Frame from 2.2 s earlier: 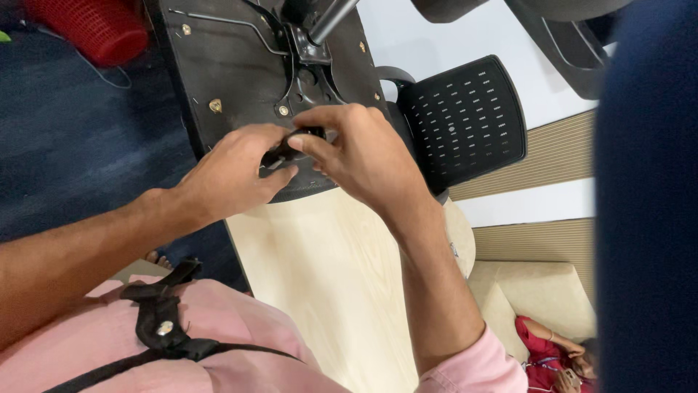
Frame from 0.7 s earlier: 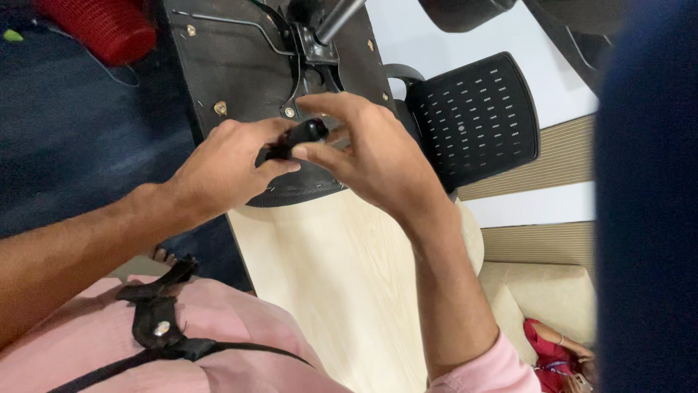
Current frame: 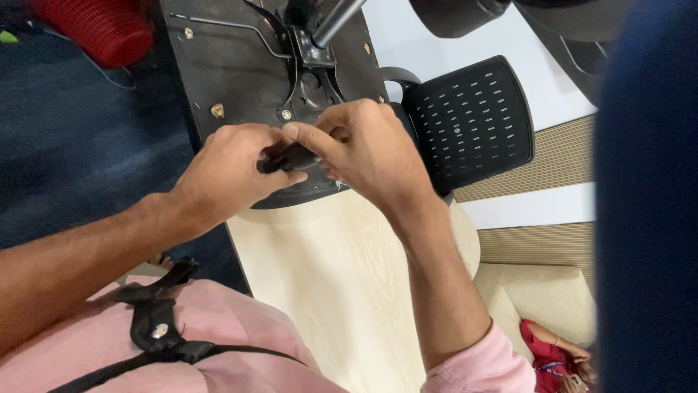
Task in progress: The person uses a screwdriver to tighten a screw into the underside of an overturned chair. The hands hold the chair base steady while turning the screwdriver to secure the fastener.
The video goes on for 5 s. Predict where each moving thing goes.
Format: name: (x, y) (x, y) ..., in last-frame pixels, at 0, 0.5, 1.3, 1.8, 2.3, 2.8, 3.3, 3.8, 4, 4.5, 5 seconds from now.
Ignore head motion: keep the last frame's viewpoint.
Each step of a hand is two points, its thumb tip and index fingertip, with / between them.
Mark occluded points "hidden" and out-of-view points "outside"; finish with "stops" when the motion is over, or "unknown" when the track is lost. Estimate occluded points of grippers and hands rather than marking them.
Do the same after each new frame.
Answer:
black-handled screwdriver: (280, 160) (275, 155) (279, 162) (279, 161) (285, 160) (274, 161) (270, 166) (260, 159) (261, 169) (261, 161) (272, 168)
left hand: (299, 176)/(289, 153) (295, 172)/(290, 149) (302, 179)/(293, 153) (294, 182)/(289, 162) (292, 172)/(294, 162) (253, 182)/(251, 174) (247, 179)/(247, 179) (247, 177)/(245, 178) (252, 185)/(244, 181) (242, 184)/(244, 183) (252, 185)/(244, 187)
right hand: (307, 145)/(327, 150) (289, 148)/(303, 130) (309, 143)/(337, 157) (293, 146)/(300, 129) (298, 168)/(289, 133) (295, 137)/(287, 118) (314, 171)/(268, 147) (269, 156)/(291, 146) (266, 150)/(301, 160) (269, 176)/(268, 136) (289, 172)/(303, 154)

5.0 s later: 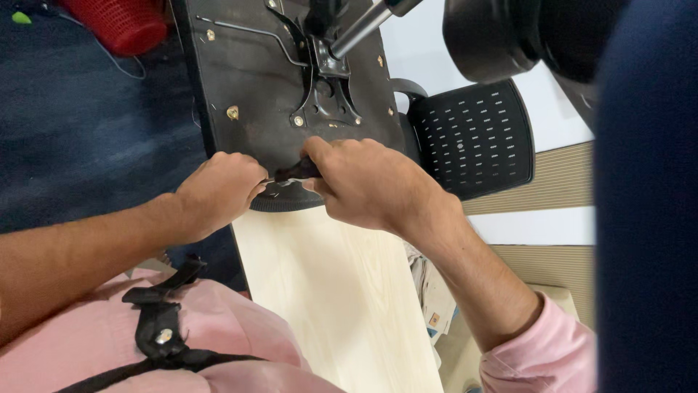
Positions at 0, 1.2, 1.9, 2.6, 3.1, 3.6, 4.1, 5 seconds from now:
black-handled screwdriver: (288, 174) (283, 168) (289, 166) (290, 169) (290, 164) (285, 166) (294, 169) (302, 163)
left hand: (264, 189)/(256, 190) (269, 194)/(256, 189) (269, 194)/(261, 189) (266, 193)/(255, 191) (266, 189)/(260, 186) (269, 191)/(266, 179) (305, 188)/(303, 163) (303, 174)/(314, 155)
right hand: (309, 181)/(323, 164) (312, 162)/(282, 144) (310, 158)/(302, 139) (319, 167)/(329, 147) (318, 155)/(300, 132) (308, 148)/(321, 129) (312, 164)/(315, 125) (321, 170)/(325, 140)

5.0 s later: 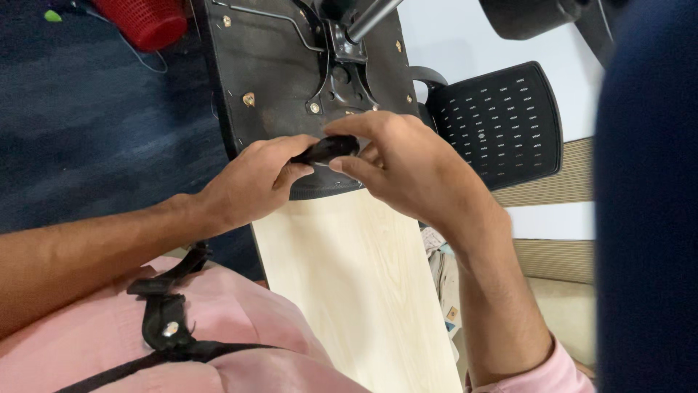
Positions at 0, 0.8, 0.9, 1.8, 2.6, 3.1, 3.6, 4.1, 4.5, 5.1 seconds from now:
black-handled screwdriver: (312, 155) (308, 158) (306, 159) (301, 167) (294, 163) (294, 159) (295, 160) (307, 158) (304, 153) (311, 157)
left hand: (313, 167)/(324, 148) (312, 170)/(316, 150) (308, 171)/(317, 150) (282, 186)/(277, 181) (279, 181)/(271, 182) (280, 185)/(273, 182) (281, 184)/(273, 183) (279, 180)/(276, 179) (279, 180)/(274, 177) (284, 176)/(281, 172)
right hand: (330, 162)/(335, 131) (339, 130)/(374, 175) (324, 146)/(345, 153) (316, 166)/(350, 170) (311, 164)/(340, 161) (319, 130)/(313, 121) (310, 163)/(329, 152) (325, 132)/(352, 155) (325, 149)/(321, 133) (333, 118)/(352, 134)

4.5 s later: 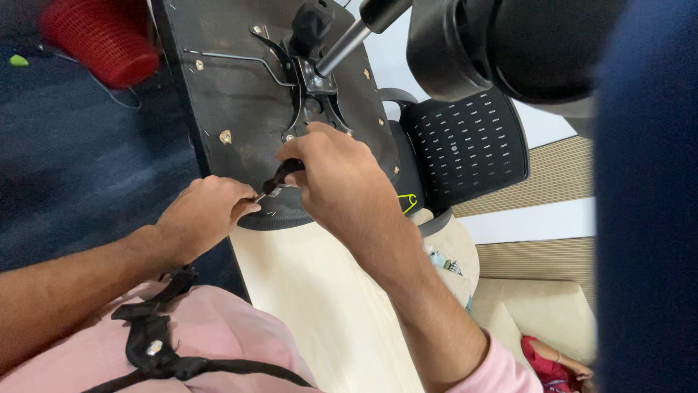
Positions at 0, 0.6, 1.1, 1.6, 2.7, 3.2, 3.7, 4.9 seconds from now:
left hand: (256, 206)/(251, 204) (260, 202)/(257, 199) (261, 197)/(260, 195) (261, 202)/(260, 196) (255, 201)/(254, 198) (258, 205)/(253, 199) (263, 207)/(255, 196) (299, 187)/(295, 162)
right hand: (292, 176)/(287, 162) (297, 147)/(320, 159) (281, 172)/(289, 130) (308, 162)/(279, 146) (300, 166)/(330, 201) (277, 164)/(301, 150) (286, 174)/(286, 148) (282, 182)/(280, 140)

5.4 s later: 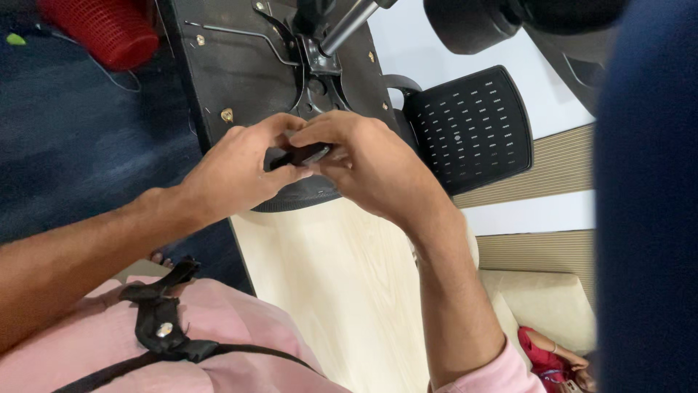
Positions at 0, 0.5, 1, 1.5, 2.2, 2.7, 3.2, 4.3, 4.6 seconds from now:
black-handled screwdriver: (288, 158) (288, 160) (281, 160) (286, 160) (288, 167) (277, 169) (277, 175) (275, 174) (268, 172)
left hand: (306, 173)/(302, 138) (307, 178)/(304, 138) (297, 174)/(287, 152) (283, 179)/(276, 177) (292, 175)/(299, 158) (280, 184)/(277, 166) (280, 186)/(279, 171) (252, 193)/(243, 192) (255, 190)/(247, 188)
right hand: (299, 154)/(278, 127) (304, 155)/(309, 121) (309, 144)/(337, 160) (311, 152)/(316, 128) (294, 179)/(298, 147) (287, 155)/(289, 152) (294, 192)/(283, 159) (294, 187)/(296, 157) (267, 168)/(313, 178)

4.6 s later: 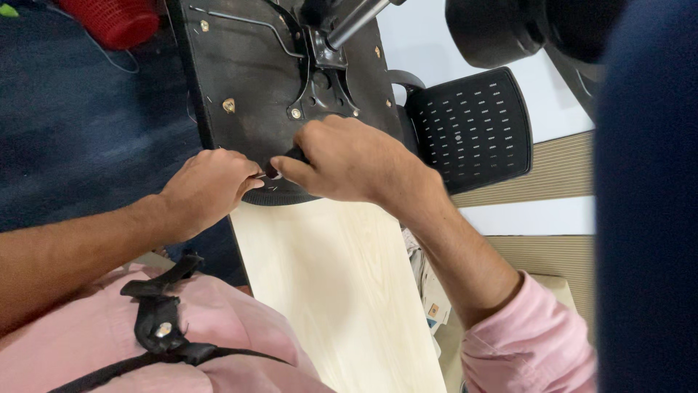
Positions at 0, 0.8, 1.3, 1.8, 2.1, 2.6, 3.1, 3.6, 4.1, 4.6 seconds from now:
right hand: (279, 162)/(324, 174) (302, 165)/(328, 156) (280, 133)/(297, 124) (278, 142)/(311, 145) (316, 160)/(301, 139) (283, 148)/(316, 166) (318, 180)/(312, 153) (297, 158)/(320, 165) (291, 143)/(339, 176) (308, 174)/(313, 159)

